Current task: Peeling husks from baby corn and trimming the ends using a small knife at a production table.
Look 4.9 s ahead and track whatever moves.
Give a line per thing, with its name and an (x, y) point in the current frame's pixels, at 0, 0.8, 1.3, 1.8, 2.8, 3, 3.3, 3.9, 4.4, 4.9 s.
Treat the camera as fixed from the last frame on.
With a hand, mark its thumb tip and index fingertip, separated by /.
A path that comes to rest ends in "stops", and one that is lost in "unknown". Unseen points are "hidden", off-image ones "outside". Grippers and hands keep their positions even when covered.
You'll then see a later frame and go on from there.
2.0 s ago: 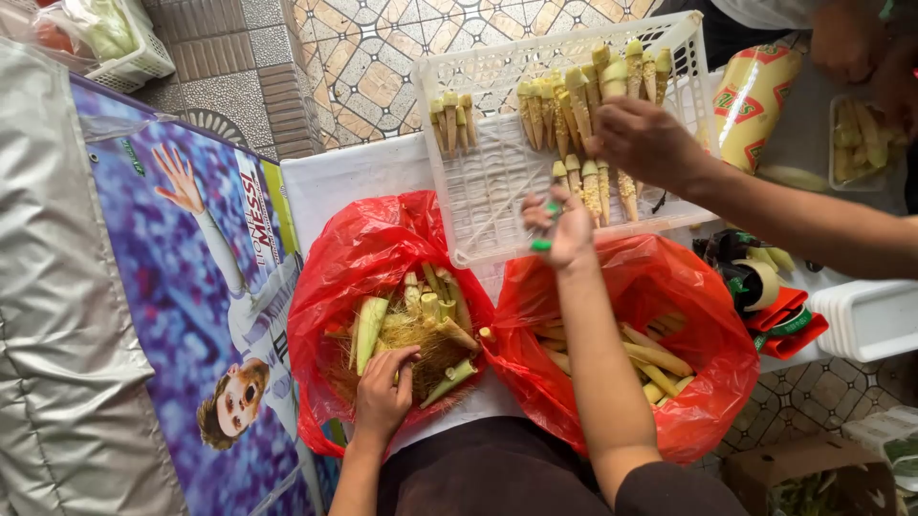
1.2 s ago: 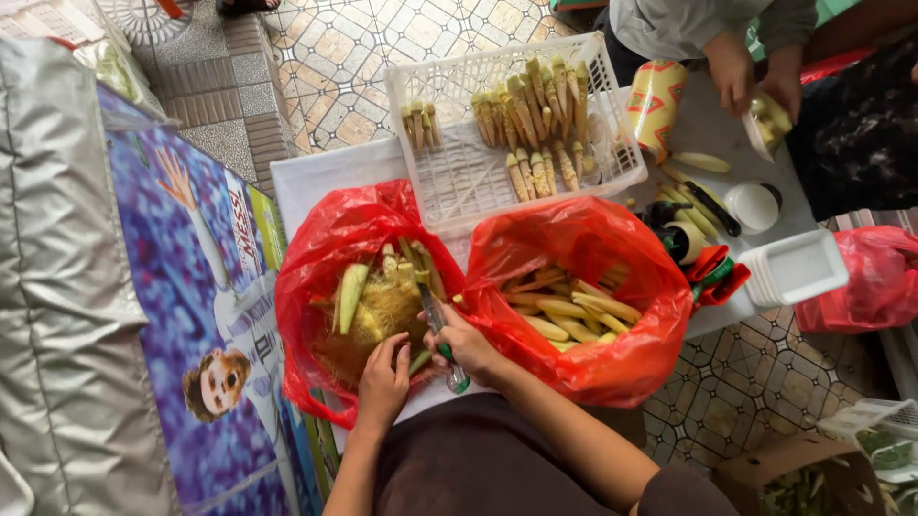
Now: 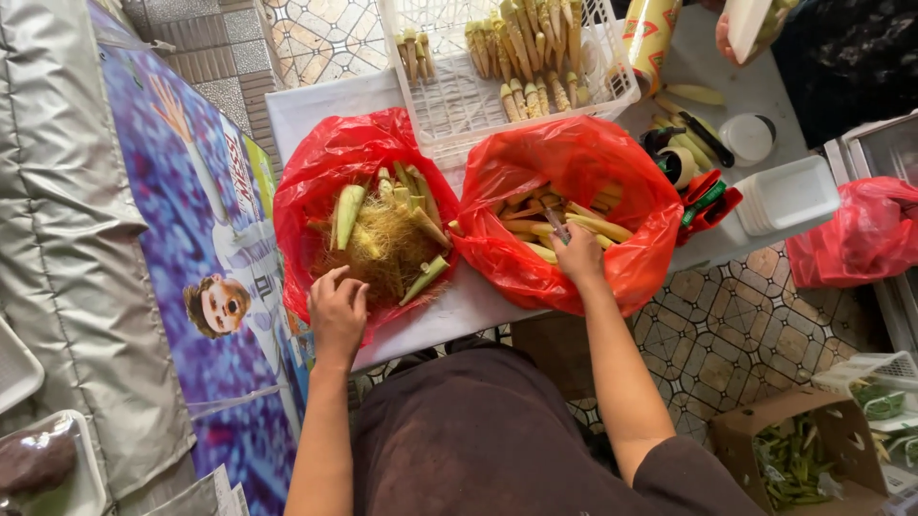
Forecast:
green-handled utility knife: (558, 226) (552, 239) (554, 240) (552, 240) (560, 195) (551, 205) (546, 214) (549, 203) (527, 212) (528, 212)
left hand: (365, 285)/(360, 289) (341, 274)/(340, 268) (352, 268)/(351, 263) (350, 259)/(356, 255) (353, 274)/(363, 265) (354, 271)/(363, 263) (354, 267)/(363, 259) (346, 266)/(355, 257) stops
right hand: (549, 237)/(557, 235) (546, 252)/(551, 242) (546, 252)/(550, 243) (545, 250)/(549, 245) (546, 212)/(552, 210) (531, 222)/(538, 198) (527, 227)/(536, 210) (531, 200)/(536, 193) (513, 200)/(520, 196) (512, 204)/(516, 201)

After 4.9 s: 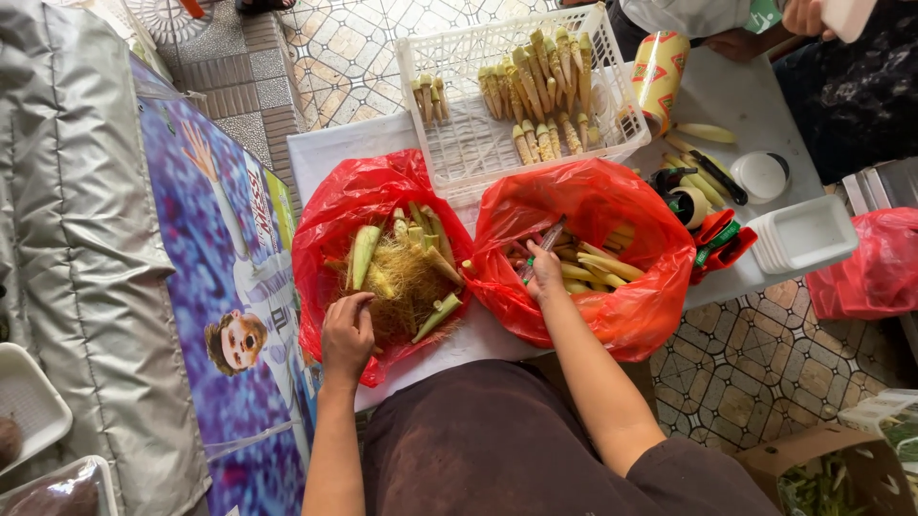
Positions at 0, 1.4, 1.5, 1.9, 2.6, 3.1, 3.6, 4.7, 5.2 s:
green-handled utility knife: (542, 248) (545, 266) (553, 272) (562, 301) (554, 315) (531, 302) (521, 291) (599, 259) (443, 305)
unpeeled baby corn with dark tip: hidden hidden (556, 243) (551, 261) (516, 280) (489, 280) (472, 286) (594, 273) (594, 273)
left hand: (364, 305)/(374, 297) (375, 302)/(385, 294) (376, 302)/(386, 294) (396, 304)/(404, 296) (521, 299)/(513, 286) (503, 299)/(494, 285) (488, 298)/(482, 284) (447, 297)/(445, 284) (438, 286)/(454, 286)
right hand: (526, 240)/(531, 236) (553, 237)/(554, 242) (559, 246)/(560, 249) (551, 297)/(549, 281) (526, 320)/(527, 300) (501, 313)/(503, 295) (491, 303)/(489, 291) (606, 283)/(606, 259) (451, 327)/(439, 291)

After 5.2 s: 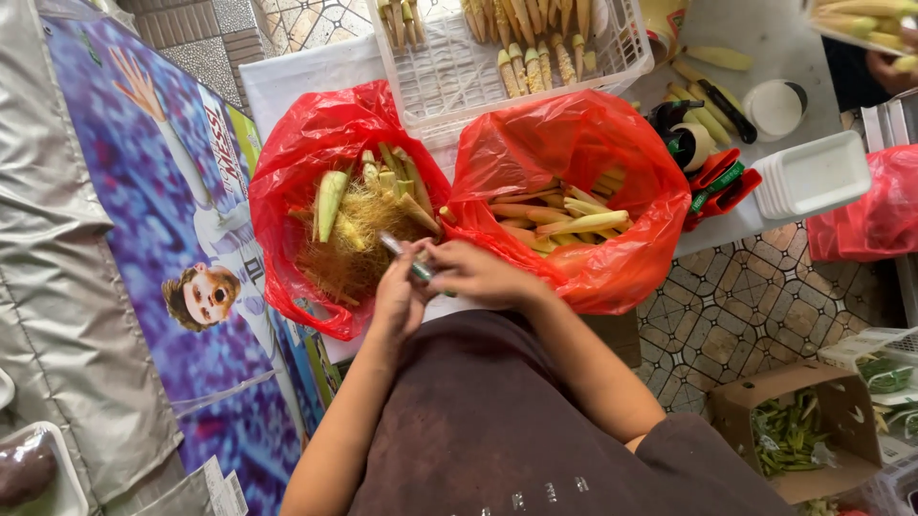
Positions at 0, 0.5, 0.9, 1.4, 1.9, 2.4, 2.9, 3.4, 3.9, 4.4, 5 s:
green-handled utility knife: (412, 264) (366, 275) (365, 276) (345, 274) (352, 280) (350, 277) (352, 278) (342, 281) (350, 275) stops
long pale green baby corn: hidden hidden hidden hidden hidden (540, 208) (540, 208) (532, 209) (560, 201) (562, 209) (567, 214)
left hand: (405, 243)/(426, 242) (363, 257)/(378, 262) (363, 258)/(378, 262) (340, 255)/(354, 257) (350, 265)/(363, 267) (349, 260)/(361, 263) (351, 261)/(362, 263) (340, 264)/(352, 266) (351, 260)/(361, 261) stops
right hand: (418, 289)/(406, 249) (609, 154)/(610, 130) (595, 148)/(601, 143) (604, 165)/(599, 157) (566, 160)/(591, 162) (558, 180)/(590, 157) (517, 225)/(543, 223) (536, 220)/(540, 214) (562, 210)/(556, 214) (558, 219)/(556, 209) (552, 225)/(558, 213)

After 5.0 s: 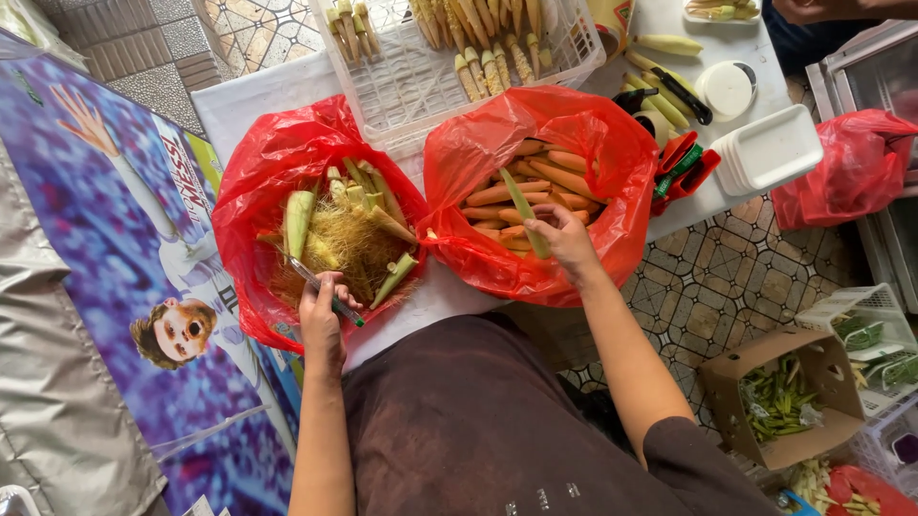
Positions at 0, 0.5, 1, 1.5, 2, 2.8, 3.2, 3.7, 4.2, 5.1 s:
long pale green baby corn: (525, 212) (534, 209) (520, 222) (514, 226) (517, 218) (542, 189) (530, 179) (509, 202) (513, 212) (506, 216)
right hand: (523, 222)/(528, 209) (534, 218)/(538, 200) (537, 218)/(534, 203) (533, 211)/(529, 205) (533, 221)/(526, 203) (542, 210)/(539, 187) (547, 203)/(536, 187) (519, 214)/(514, 194) (518, 231)/(517, 209) (521, 224)/(517, 207)

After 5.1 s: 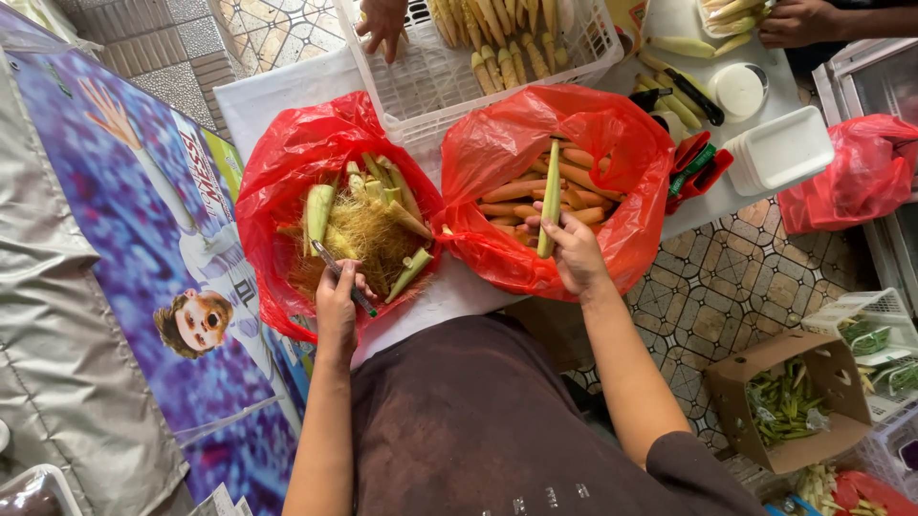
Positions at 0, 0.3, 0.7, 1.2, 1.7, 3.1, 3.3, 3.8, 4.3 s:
green-handled utility knife: (343, 278) (343, 278) (342, 277) (341, 275) (341, 277) (391, 250) (374, 246) (369, 232) (419, 216)
long pale green baby corn: (549, 201) (554, 209) (557, 199) (554, 195) (547, 188) (368, 236) (343, 240) (345, 242) (308, 260)
left hand: (348, 261)/(356, 263) (348, 262)/(355, 263) (346, 260)/(353, 261) (346, 258)/(354, 261) (344, 260)/(352, 262) (399, 244)/(412, 227) (348, 243)/(380, 234) (347, 247)/(379, 239) (347, 258)/(351, 236)
right hand: (541, 219)/(537, 203) (547, 208)/(528, 214) (558, 207)/(545, 203) (553, 207)/(538, 200) (542, 215)/(537, 187) (395, 272)/(393, 242) (425, 227)/(408, 234) (401, 283)/(391, 233) (406, 246)/(404, 246)

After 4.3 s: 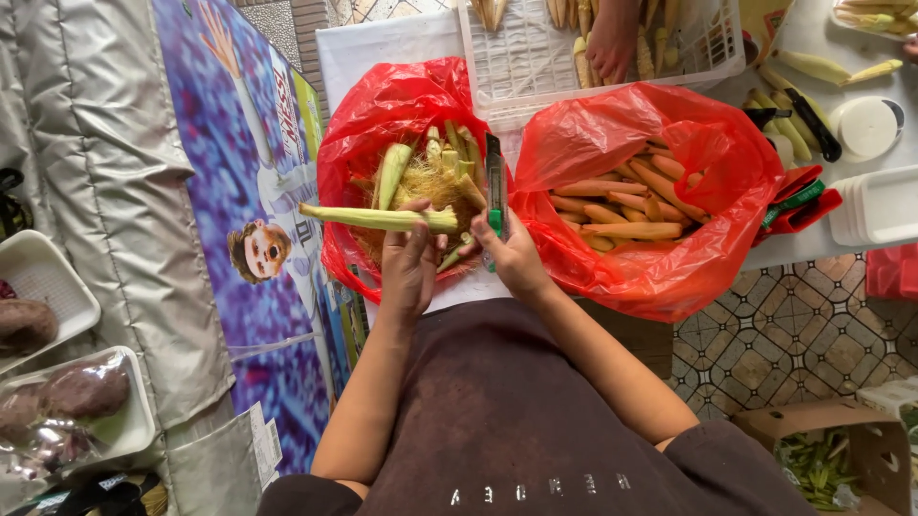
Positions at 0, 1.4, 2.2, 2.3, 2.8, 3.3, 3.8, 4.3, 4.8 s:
green-handled utility knife: (495, 196) (493, 224) (469, 244) (466, 242) (461, 239) (458, 237) (447, 233) (451, 216) (455, 199)
long pale green baby corn: (380, 218) (419, 229) (427, 238) (425, 238) (428, 238) (426, 235) (419, 232) (407, 232) (421, 232)
left hand: (418, 224)/(425, 203) (421, 224)/(433, 226) (434, 238)/(444, 238) (434, 236)/(441, 234) (438, 240)/(437, 238) (437, 238)/(435, 235) (430, 242)/(425, 237) (417, 232)/(417, 226) (431, 234)/(429, 216)
right hand: (475, 223)/(473, 223) (500, 254)/(493, 232) (473, 253)/(468, 247) (465, 243)/(466, 247) (459, 238)/(479, 258) (455, 238)/(482, 258) (442, 235)/(472, 253) (491, 234)/(496, 259) (428, 226)/(428, 200)

